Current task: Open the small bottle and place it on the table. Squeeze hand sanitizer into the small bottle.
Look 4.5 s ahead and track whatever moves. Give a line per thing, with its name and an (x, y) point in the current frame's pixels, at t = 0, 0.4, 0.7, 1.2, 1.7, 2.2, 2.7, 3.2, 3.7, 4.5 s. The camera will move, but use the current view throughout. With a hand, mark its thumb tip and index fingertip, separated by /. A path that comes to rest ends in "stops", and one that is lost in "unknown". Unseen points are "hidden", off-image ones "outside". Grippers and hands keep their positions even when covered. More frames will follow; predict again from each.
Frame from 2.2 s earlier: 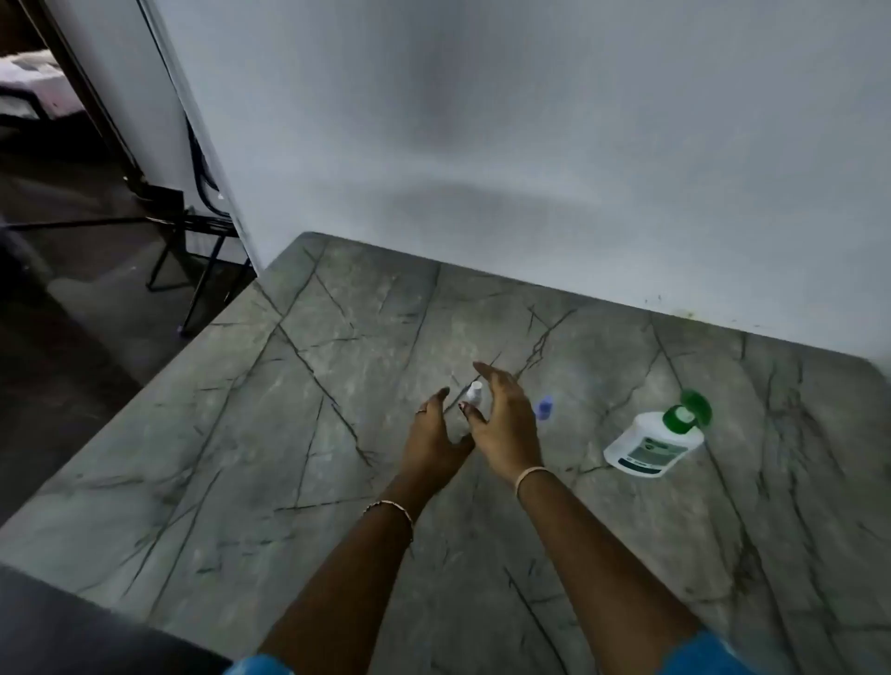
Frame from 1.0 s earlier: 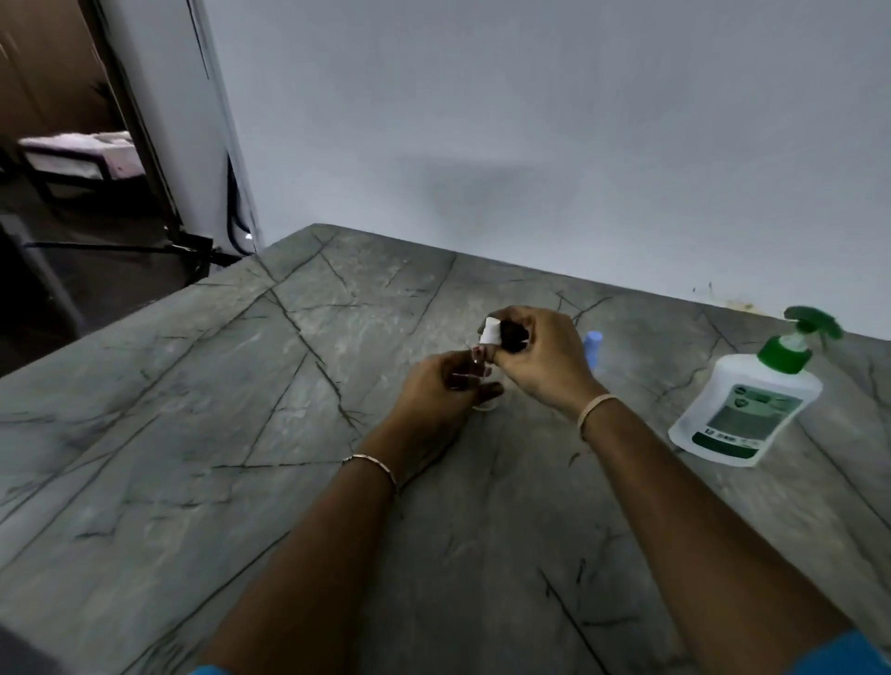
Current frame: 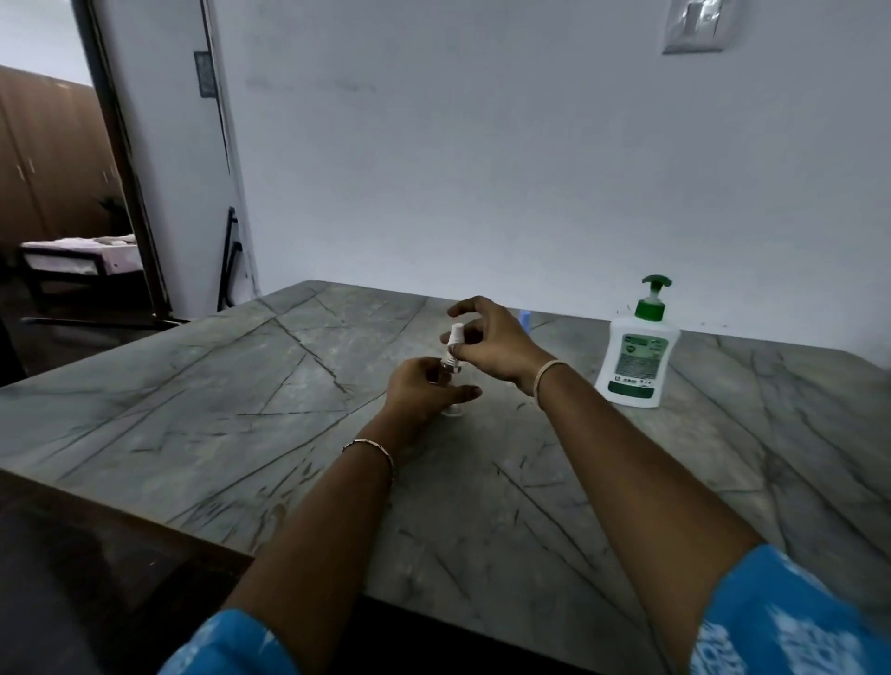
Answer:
small clear plastic bottle: (451, 388) (450, 389) (450, 389) (449, 388) (455, 384) (459, 379) (466, 383) (469, 383) (484, 390) (494, 387)
white spray cap with dip tube: (455, 338) (455, 340) (454, 339) (455, 338) (465, 318) (535, 343) (517, 378) (517, 384) (531, 387) (531, 387)
left hand: (483, 387)/(456, 377) (481, 389)/(458, 372) (478, 391)/(454, 378) (479, 388)/(458, 373) (480, 389)/(452, 365) (479, 389)/(452, 362) (488, 398)/(458, 367) (488, 400)/(462, 365) (502, 404)/(478, 372) (511, 401)/(497, 370)
right hand: (449, 343)/(452, 317) (455, 358)/(471, 338) (435, 348)/(449, 333) (439, 349)/(461, 338) (460, 326)/(459, 303) (524, 344)/(538, 340) (511, 379)/(525, 371) (516, 385)/(529, 373) (592, 366)/(581, 339) (620, 340)/(660, 321)

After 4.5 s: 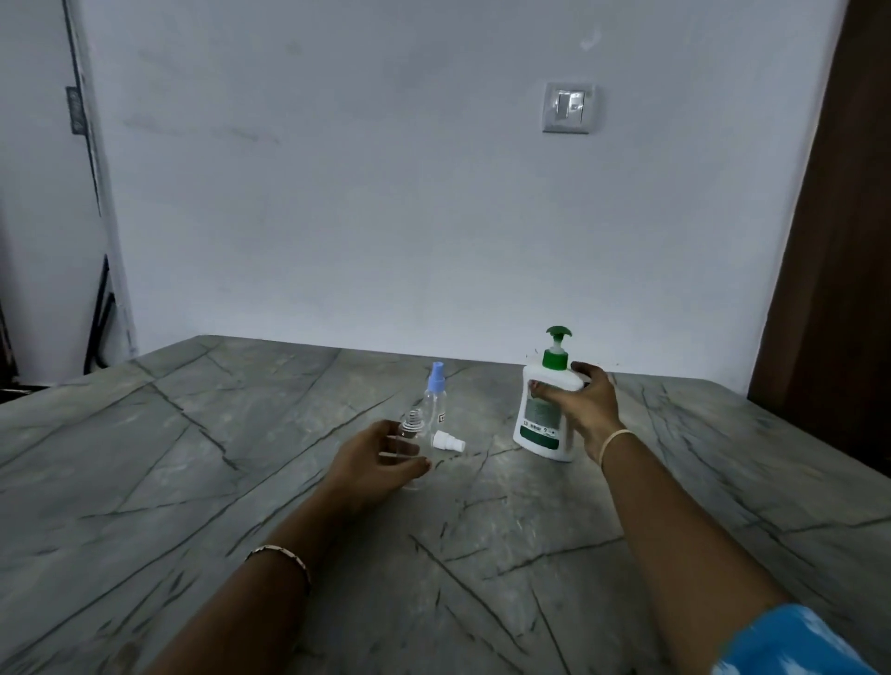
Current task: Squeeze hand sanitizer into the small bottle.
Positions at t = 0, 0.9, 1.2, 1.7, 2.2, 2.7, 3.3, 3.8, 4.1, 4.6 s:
white sanitizer bottle with green pump: (548, 406) (545, 441) (543, 441) (518, 453) (512, 464) (506, 467) (500, 474) (495, 466) stops
left hand: (428, 462)/(413, 428) (438, 466)/(410, 419) (443, 466)/(417, 410) (442, 466)/(419, 415) (444, 464)/(424, 418) (444, 468)/(425, 418) (449, 457)/(429, 417) (450, 451)/(433, 418) (452, 444)/(430, 417) (451, 442)/(425, 416)
right hand: (531, 388)/(564, 367) (512, 408)/(531, 402) (510, 413)/(532, 367) (475, 443)/(491, 351) (471, 461)/(448, 365) (467, 461)/(437, 373) (467, 474)/(423, 375) (458, 462)/(432, 396) stops

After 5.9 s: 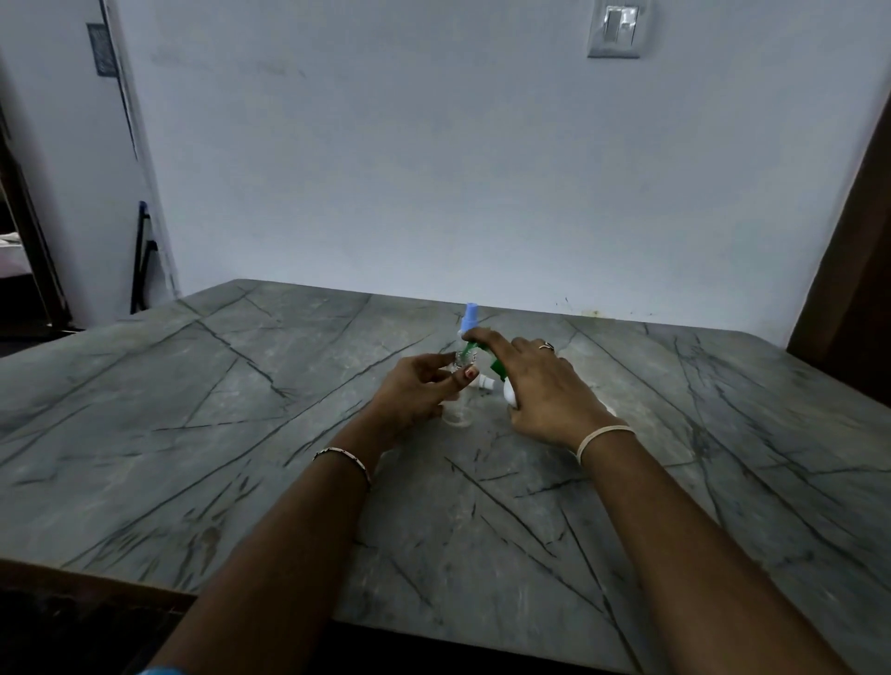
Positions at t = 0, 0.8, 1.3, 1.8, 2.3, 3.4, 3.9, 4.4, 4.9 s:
left hand: (476, 370)/(461, 357) (478, 377)/(460, 355) (479, 376)/(466, 355) (479, 378)/(466, 356) (478, 378)/(469, 354) (481, 377)/(461, 357) (480, 383)/(458, 354) (484, 397)/(459, 352) (483, 394)/(455, 351)

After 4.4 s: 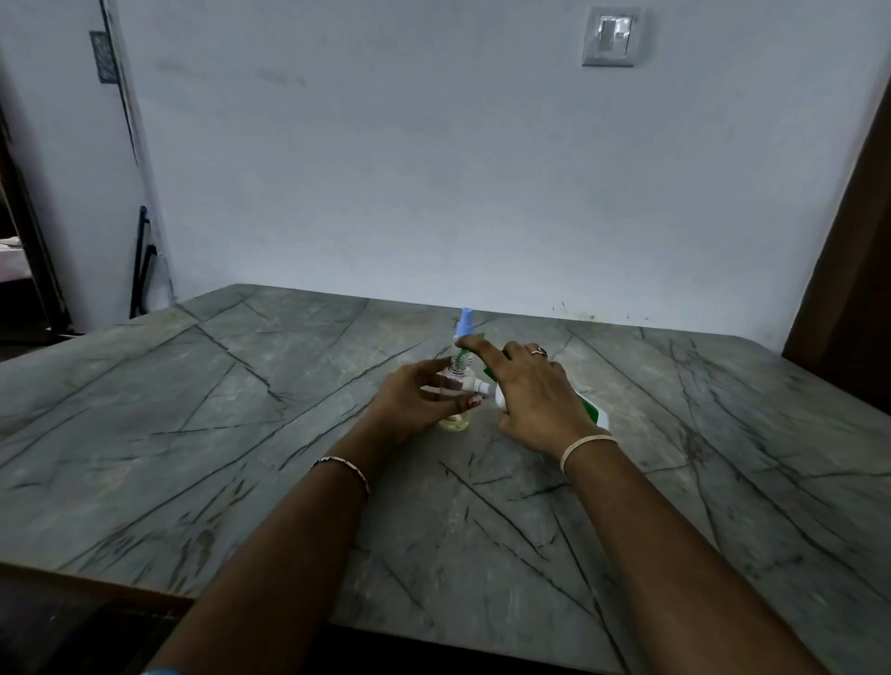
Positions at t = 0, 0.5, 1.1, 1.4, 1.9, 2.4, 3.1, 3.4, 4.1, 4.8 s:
left hand: (479, 401)/(454, 357) (477, 398)/(450, 355) (477, 399)/(449, 356) (478, 399)/(450, 356) (477, 409)/(448, 356) (476, 385)/(449, 355) (478, 375)/(452, 357) stops

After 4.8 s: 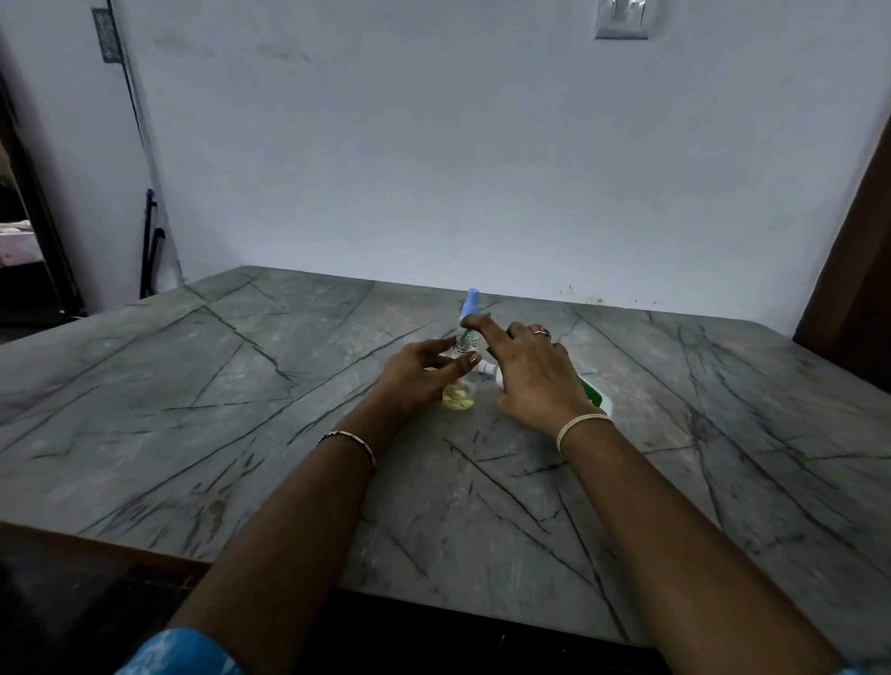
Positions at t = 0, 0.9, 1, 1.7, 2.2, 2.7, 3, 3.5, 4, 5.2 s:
left hand: (480, 355)/(455, 337) (479, 357)/(457, 338) (480, 357)/(457, 338) (479, 355)/(457, 337) (479, 357)/(456, 337) (481, 358)/(457, 337) (480, 356)/(457, 334) (473, 413)/(455, 334) stops

